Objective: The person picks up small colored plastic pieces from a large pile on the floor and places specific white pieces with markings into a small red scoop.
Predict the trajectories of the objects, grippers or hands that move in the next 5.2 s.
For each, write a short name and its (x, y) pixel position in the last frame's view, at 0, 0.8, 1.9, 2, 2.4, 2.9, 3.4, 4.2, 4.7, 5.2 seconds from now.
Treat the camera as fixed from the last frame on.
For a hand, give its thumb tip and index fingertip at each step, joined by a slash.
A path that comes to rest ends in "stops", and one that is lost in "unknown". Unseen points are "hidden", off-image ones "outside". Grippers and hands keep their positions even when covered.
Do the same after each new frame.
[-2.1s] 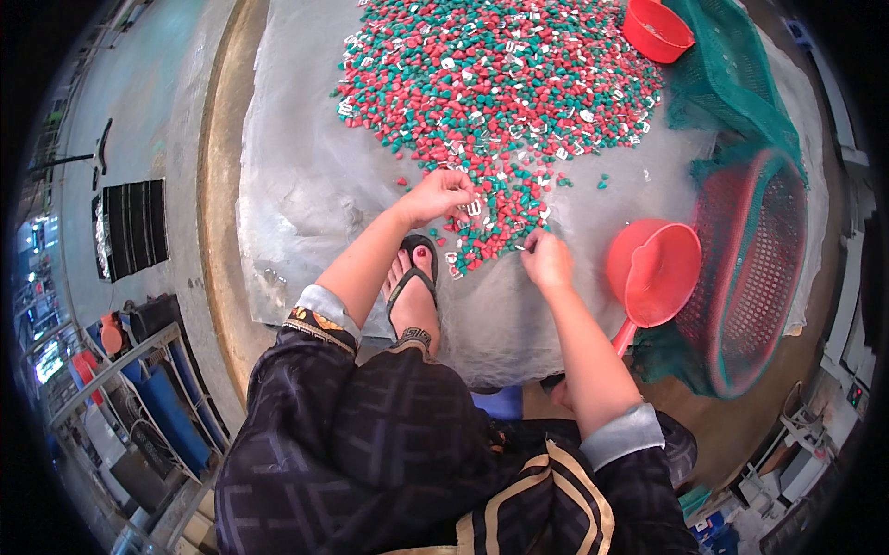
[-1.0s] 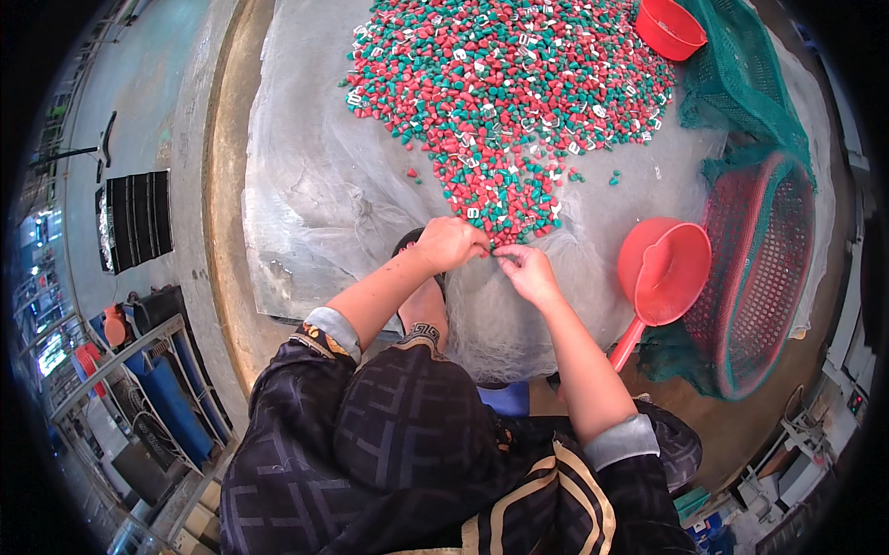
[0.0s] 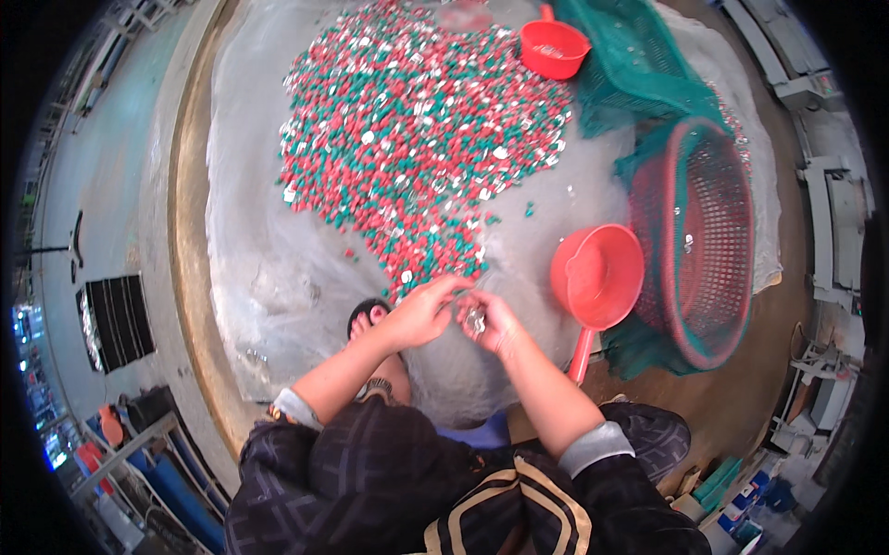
interlocked silver-white buckles: hidden hidden hidden hidden hidden hidden hidden (415, 263) (429, 271) (434, 268)
left hand: (444, 310)/(470, 285) (466, 227)/(490, 221) (393, 196)/(396, 199) (395, 239)/(394, 235) (401, 273)/(397, 265) (410, 275)/(407, 265) (392, 247)/(390, 240) (409, 263)/(411, 263) (421, 266)/(420, 259) (424, 266)/(426, 261)
right hand: (474, 290)/(463, 299) (479, 241)/(477, 216) (534, 274)/(534, 266) (512, 278)/(511, 271) (443, 295)/(442, 283) (445, 284)/(448, 266) (452, 281)/(452, 272) (447, 275)/(449, 269) (440, 271)/(438, 266) (445, 267)/(440, 260)

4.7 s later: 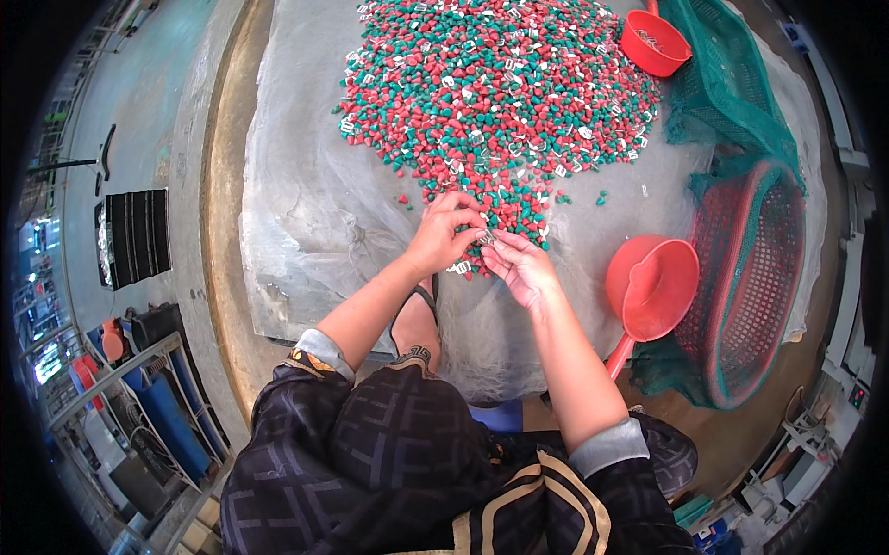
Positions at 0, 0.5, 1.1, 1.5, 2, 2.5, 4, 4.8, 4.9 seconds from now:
interlocked silver-white buckles: (485, 237) (492, 236) (494, 234) (507, 232) (511, 216) (504, 238) (516, 250) (514, 235) (518, 234)
left hand: (478, 230)/(479, 223) (482, 232)/(485, 227) (488, 226)/(492, 224) (498, 228)/(503, 223) (493, 216)/(496, 208) (492, 242)/(492, 231) (496, 243)/(501, 236) (506, 239)/(501, 225) (504, 232)/(504, 222)
right hand: (497, 240)/(493, 234) (504, 238)/(499, 229) (504, 235)/(503, 228) (520, 228)/(517, 219) (522, 227)/(521, 208) (519, 243)/(516, 225) (532, 238)/(526, 229) (531, 235)/(523, 221) (533, 237)/(527, 221)

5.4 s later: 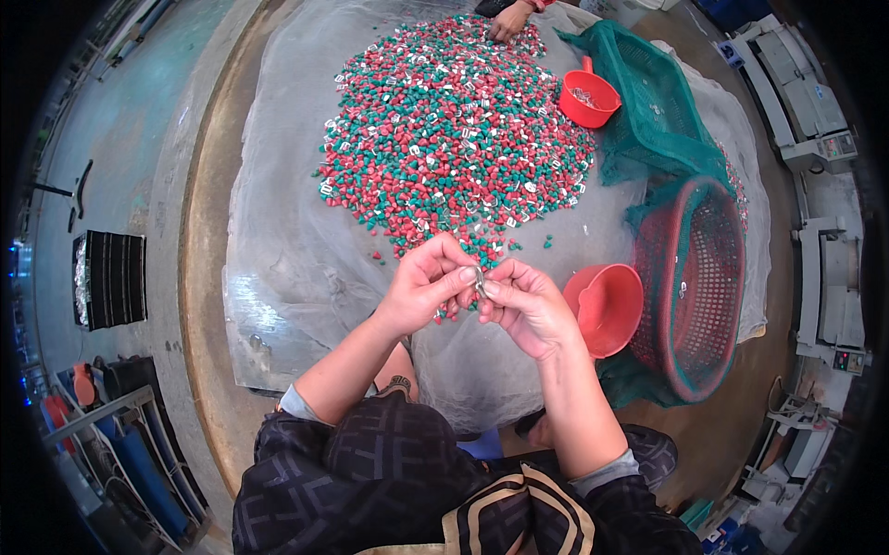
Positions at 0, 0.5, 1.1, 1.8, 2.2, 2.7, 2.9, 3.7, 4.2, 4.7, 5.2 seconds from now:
interlocked silver-white buckles: (479, 282) (488, 301) (497, 293) (502, 293) (495, 288) (501, 289) (500, 290) (502, 296) (502, 290) (506, 292) (515, 290)
left hand: (467, 270)/(464, 269) (478, 290)/(480, 290) (484, 288)/(488, 280) (490, 287)/(495, 279) (484, 288)/(487, 280) (475, 289)/(487, 287) (478, 295)/(486, 289) (493, 294)/(492, 288) (490, 294)/(490, 286) (490, 292)/(498, 280) (497, 299)/(505, 288)
right hand: (492, 283)/(491, 278) (500, 302)/(499, 296) (511, 292)/(504, 285) (515, 292)/(509, 284) (509, 289)/(504, 283) (517, 286)/(513, 283) (515, 289)/(513, 286) (515, 292)/(511, 286) (513, 289)/(510, 284) (519, 283)/(513, 280) (521, 274)/(518, 271)

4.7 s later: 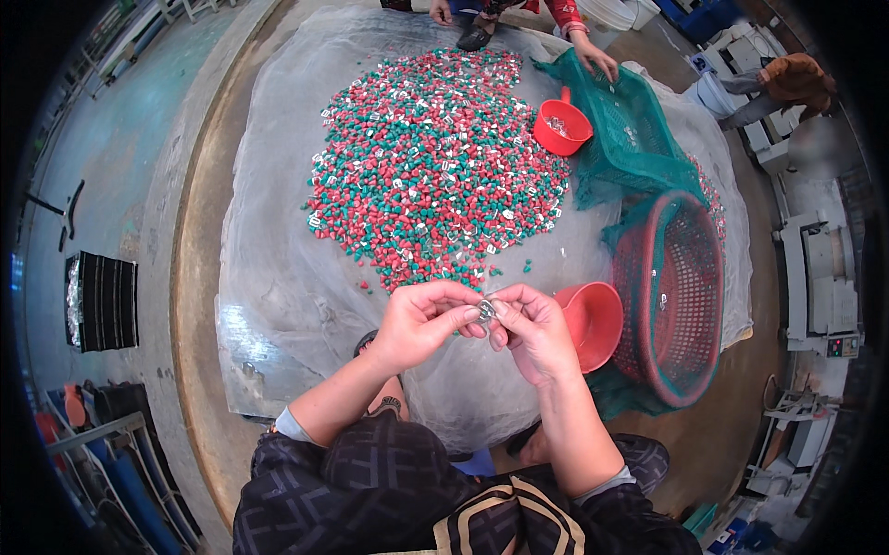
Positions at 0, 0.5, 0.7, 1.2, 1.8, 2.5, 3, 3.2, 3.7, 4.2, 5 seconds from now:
interlocked silver-white buckles: (486, 311) (495, 310) (489, 309) (480, 309) (479, 314) (482, 310) (567, 309) (539, 336) (477, 346) (469, 341) (481, 348)
left hand: (472, 311)/(479, 301) (479, 318)/(485, 308) (478, 317)/(482, 306) (472, 307)/(474, 297) (471, 307)/(471, 303) (471, 300)/(471, 296) (409, 269)/(408, 263) (391, 268)/(398, 263) (403, 305)/(397, 297) (438, 313)/(436, 310) (465, 320)/(463, 314)
right hand: (498, 302)/(492, 300) (500, 295)/(497, 292) (496, 295)/(490, 290) (492, 306)/(484, 302) (490, 311)/(486, 307) (488, 310)/(488, 306) (563, 311)/(559, 304) (548, 328)/(540, 328) (490, 313)/(467, 331) (483, 315)/(457, 329) (482, 324)/(471, 336)

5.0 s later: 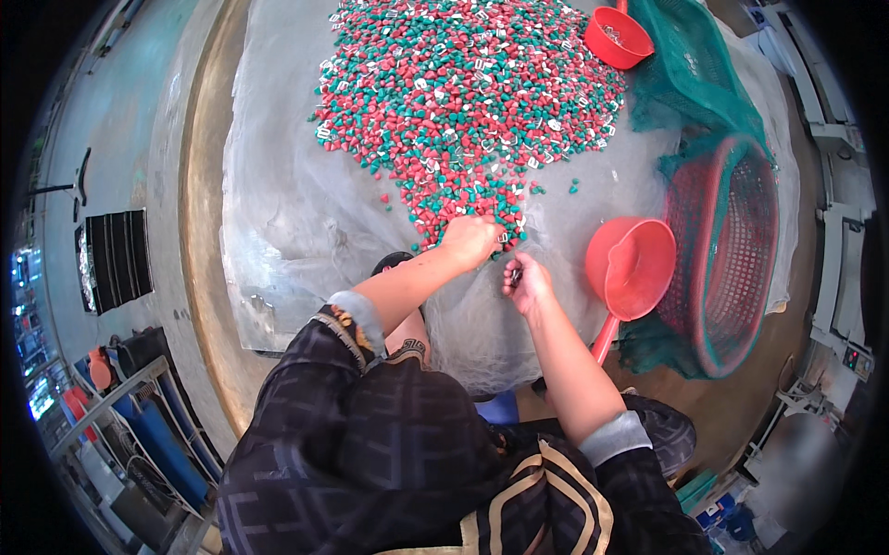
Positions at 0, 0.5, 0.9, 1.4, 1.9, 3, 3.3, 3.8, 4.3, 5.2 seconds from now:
interlocked silver-white buckles: (515, 276) (515, 282) hidden hidden hidden hidden hidden (582, 289) (574, 285) hidden
left hand: (499, 243)/(497, 236) (448, 235)/(449, 226) (430, 258)/(432, 246) (429, 266)/(431, 256) (438, 270)/(444, 258) (446, 253)/(443, 250) (625, 262)/(623, 249) (596, 299)/(609, 286) (582, 279)/(596, 264) (429, 258)/(431, 240)
right hand: (518, 250)/(505, 262) (509, 253)/(508, 269) (495, 261)/(496, 277) (484, 267)/(483, 282) (500, 269)/(497, 283) (521, 282)/(513, 292) (528, 290)/(519, 299) (609, 269)/(588, 259) (591, 261)/(579, 258) (597, 235)/(609, 220)

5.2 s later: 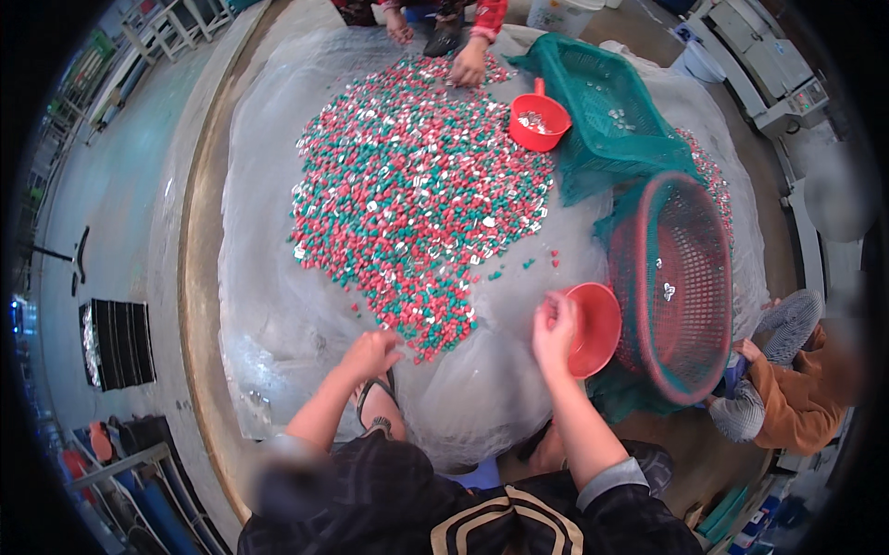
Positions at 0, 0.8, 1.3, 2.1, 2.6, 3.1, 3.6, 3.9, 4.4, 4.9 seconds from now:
small silver-white slotted buckles: hidden hidden hidden (461, 350) (470, 355) (477, 356) (576, 330) (569, 334) (559, 341) (559, 341)
left hand: (398, 353)/(398, 338) (404, 279)/(386, 240) (435, 340)/(443, 324) (446, 322)/(446, 315) (431, 279)/(428, 275) (452, 290)/(452, 282) (435, 266)/(427, 263) (442, 320)/(439, 311) (437, 343)/(436, 339) (437, 341)/(440, 332)
right hand: (539, 311)/(548, 295) (485, 387)/(485, 350) (484, 404)/(479, 377) (481, 326)/(461, 335) (485, 330)/(467, 341) (486, 333)/(470, 340) (594, 306)/(579, 319) (581, 315)/(578, 312) (452, 348)/(452, 345) (461, 339)/(460, 338)

